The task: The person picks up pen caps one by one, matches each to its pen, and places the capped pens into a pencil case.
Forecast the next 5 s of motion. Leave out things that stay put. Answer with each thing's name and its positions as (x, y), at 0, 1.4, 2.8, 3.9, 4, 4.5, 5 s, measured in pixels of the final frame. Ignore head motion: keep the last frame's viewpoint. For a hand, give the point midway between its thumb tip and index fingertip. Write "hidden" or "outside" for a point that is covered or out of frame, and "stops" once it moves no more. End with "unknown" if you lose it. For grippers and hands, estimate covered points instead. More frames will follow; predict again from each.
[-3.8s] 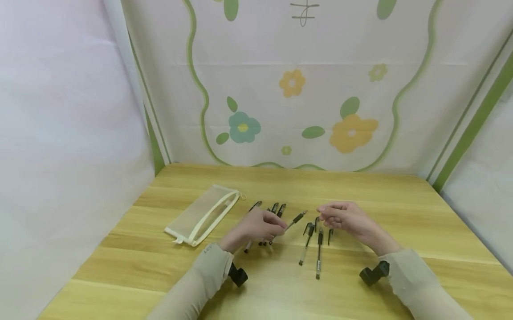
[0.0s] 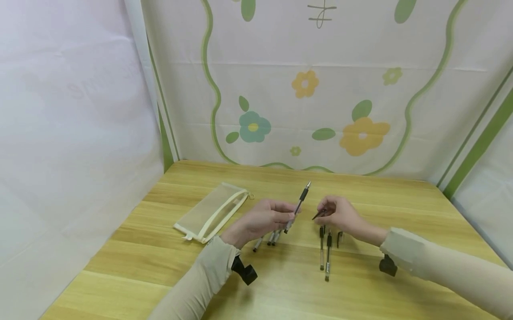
black gel pen: (298, 207) (295, 199) (304, 205) (308, 192) (309, 191) (311, 194) (311, 200)
clear pen cap with black clip: (319, 213) (332, 190) (335, 191) (334, 194) (334, 193) (335, 195) (331, 200)
left hand: (299, 214) (291, 207) (292, 211) (289, 193) (289, 193) (291, 194) (294, 201)
right hand: (318, 219) (336, 193) (343, 195) (342, 198) (342, 197) (343, 199) (339, 201)

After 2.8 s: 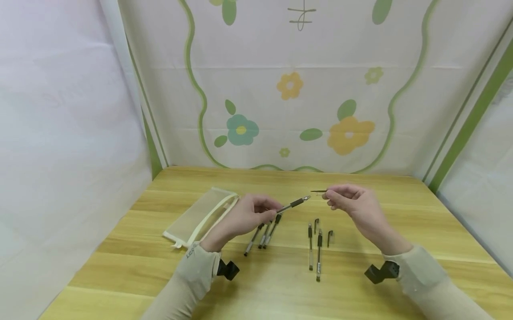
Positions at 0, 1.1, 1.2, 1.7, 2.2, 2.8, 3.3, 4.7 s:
black gel pen: (286, 208) (292, 198) (292, 197) (296, 198) (294, 205) (300, 219) (299, 227) (307, 224)
clear pen cap with black clip: (320, 192) (318, 196) (318, 195) (320, 196) (316, 201) (309, 201) (302, 208) (303, 212)
left hand: (279, 214) (275, 195) (275, 195) (277, 197) (281, 204) (290, 236) (291, 248) (287, 238)
right hand: (329, 195) (327, 198) (328, 198) (329, 199) (325, 202) (314, 199) (305, 207) (309, 206)

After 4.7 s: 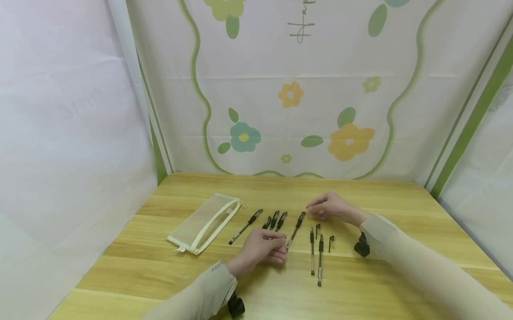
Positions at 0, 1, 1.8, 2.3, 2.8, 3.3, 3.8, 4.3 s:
left hand: (287, 242) (307, 235) (310, 244) (312, 241) (316, 239) (314, 242) (314, 244) (311, 248)
right hand: (310, 211) (331, 214) stops

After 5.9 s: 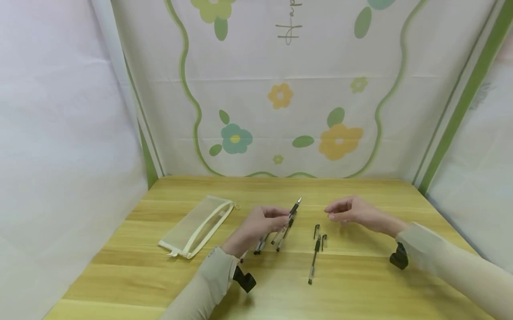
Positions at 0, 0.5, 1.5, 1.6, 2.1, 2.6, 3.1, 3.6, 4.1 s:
clear pen cap with black clip: (317, 231) (317, 231) (316, 230) (316, 230) (311, 228) (317, 196) (313, 201) (313, 198) (315, 197)
right hand: (331, 217) (325, 219) (318, 228) (318, 228) (317, 225) (326, 200) (323, 205) (324, 202) (327, 199)

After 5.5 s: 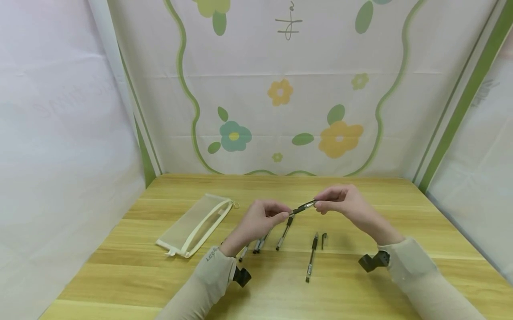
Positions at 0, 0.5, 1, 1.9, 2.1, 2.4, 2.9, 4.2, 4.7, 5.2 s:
black gel pen: (286, 215) (285, 211) (284, 211) (283, 212) (284, 211) (286, 212) (293, 209) (301, 230) stops
clear pen cap with black clip: (309, 204) (310, 203) (308, 204) (306, 205) (308, 204) (310, 203) (316, 198) (313, 213) (310, 215) (307, 215)
left hand: (291, 216) (288, 211) (288, 211) (287, 212) (289, 212) (290, 212) (290, 213) (296, 248) (292, 250) (294, 254)
right hand: (318, 204) (318, 204) (316, 205) (315, 206) (316, 205) (318, 203) (322, 197) (319, 212) (315, 215) (312, 213)

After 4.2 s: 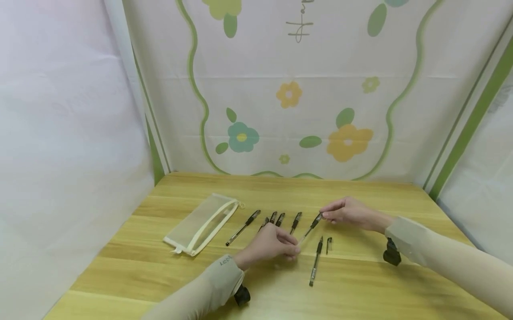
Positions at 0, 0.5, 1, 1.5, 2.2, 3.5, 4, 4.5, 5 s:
clear pen cap with black clip: (329, 244) (329, 244) (329, 244) (329, 244) (329, 244) (329, 244) (329, 244) (329, 244) (341, 249)
left hand: (301, 251) (296, 254) (298, 257) (297, 251) (301, 231) (322, 248) (322, 254) (321, 260) (320, 264)
right hand: (325, 216) (321, 219) (318, 216) (318, 217) (327, 212) (348, 223) stops

